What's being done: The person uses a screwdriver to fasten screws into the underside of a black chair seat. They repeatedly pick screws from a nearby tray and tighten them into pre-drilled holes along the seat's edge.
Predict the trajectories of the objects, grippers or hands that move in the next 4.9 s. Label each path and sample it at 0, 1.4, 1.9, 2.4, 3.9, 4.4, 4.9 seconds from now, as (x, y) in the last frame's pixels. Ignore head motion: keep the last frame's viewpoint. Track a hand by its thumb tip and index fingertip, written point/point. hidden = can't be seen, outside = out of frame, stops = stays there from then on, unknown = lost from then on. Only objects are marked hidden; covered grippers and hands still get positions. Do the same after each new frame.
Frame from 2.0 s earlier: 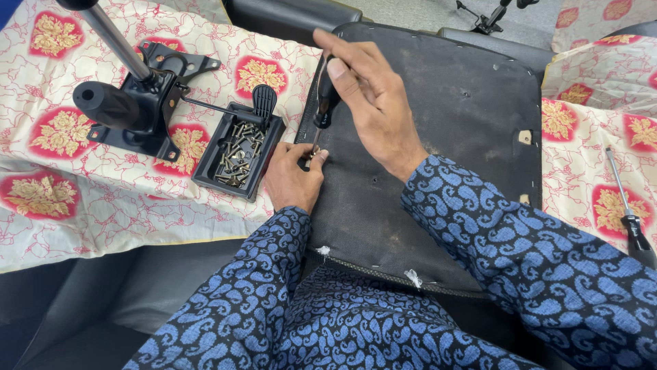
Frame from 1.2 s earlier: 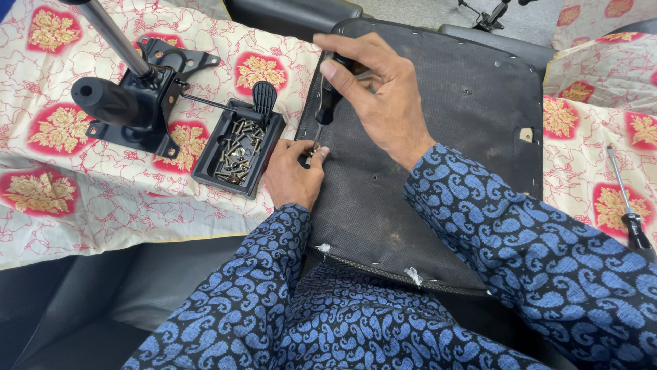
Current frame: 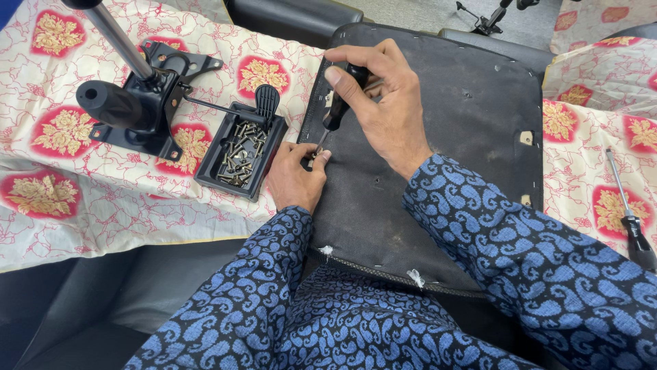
right hand: (332, 79)/(330, 59) (342, 75)/(334, 36) (342, 69)/(327, 37) (338, 73)/(333, 38) (343, 66)/(338, 20) (336, 82)/(336, 38) (329, 85)/(332, 40)

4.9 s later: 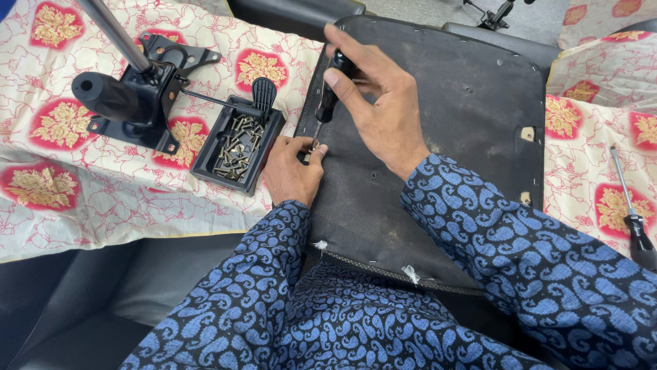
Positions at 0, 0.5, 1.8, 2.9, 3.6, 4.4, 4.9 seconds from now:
right hand: (326, 78)/(329, 32) (336, 69)/(330, 39) (329, 64)/(327, 24) (325, 82)/(326, 57) (337, 71)/(329, 42) (332, 74)/(333, 25) (347, 68)/(338, 26)

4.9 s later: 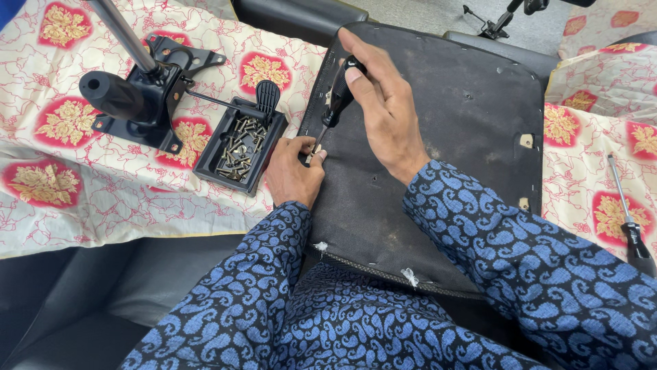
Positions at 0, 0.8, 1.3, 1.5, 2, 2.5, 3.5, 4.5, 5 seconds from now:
right hand: (352, 72)/(343, 30) (329, 85)/(322, 57) (348, 78)/(350, 30) (335, 84)/(336, 59) (335, 86)/(334, 66) (335, 79)/(334, 60) (343, 75)/(341, 37) (342, 67)/(346, 25) (347, 76)/(347, 24)

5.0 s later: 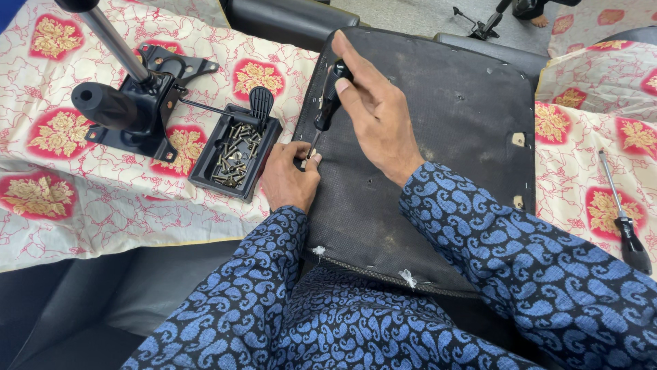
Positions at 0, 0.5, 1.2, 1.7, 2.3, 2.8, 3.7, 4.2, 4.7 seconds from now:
right hand: (341, 82)/(340, 31) (340, 84)/(339, 37) (336, 83)/(334, 42) (338, 87)/(341, 42) (335, 81)/(333, 51) (339, 83)/(340, 36) (337, 78)/(327, 45) (344, 74)/(332, 40) (347, 70)/(341, 41)

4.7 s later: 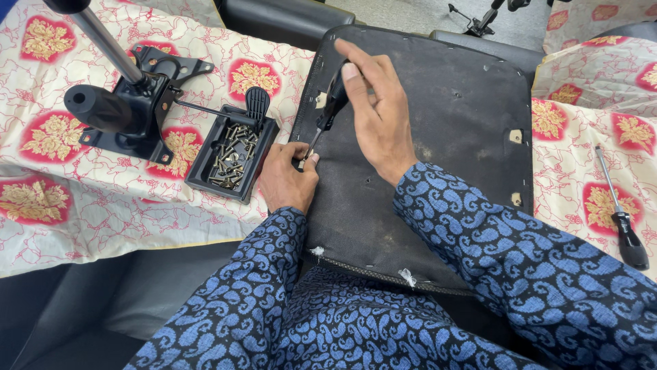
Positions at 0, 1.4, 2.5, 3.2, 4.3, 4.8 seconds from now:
black-handled screwdriver: (332, 108) (325, 110) (323, 117) (332, 122) (556, 222) (535, 216)
right hand: (345, 70)/(339, 41) (321, 83)/(322, 57) (323, 98)/(327, 65) (326, 103)/(336, 81) (571, 248)/(562, 254) (558, 221)/(575, 213)

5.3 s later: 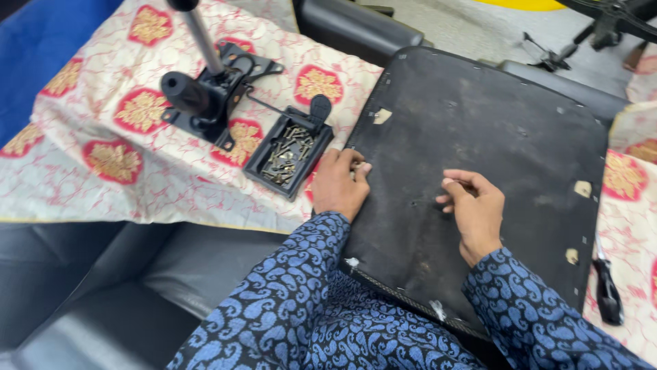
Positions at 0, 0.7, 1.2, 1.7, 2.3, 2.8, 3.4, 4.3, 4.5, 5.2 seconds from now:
small metal screw: hidden hidden hidden hidden hidden hidden (370, 145) (351, 234) stops
left hand: (368, 168)/(361, 161) (293, 179)/(284, 164) (291, 181)/(281, 162) (295, 167)/(294, 145) (303, 162)/(301, 143) (309, 157)/(303, 150) (329, 186)/(319, 178) (357, 246)/(351, 216) (357, 243)/(350, 220) (358, 235)/(347, 230)
right hand: (448, 181)/(445, 173) (309, 170)/(295, 156) (303, 170)/(305, 154) (309, 167)/(309, 154) (316, 165)/(314, 153) (314, 160)/(312, 144) (376, 144)/(374, 134) (359, 234)/(355, 222) (352, 240)/(351, 229) (579, 228)/(588, 223)

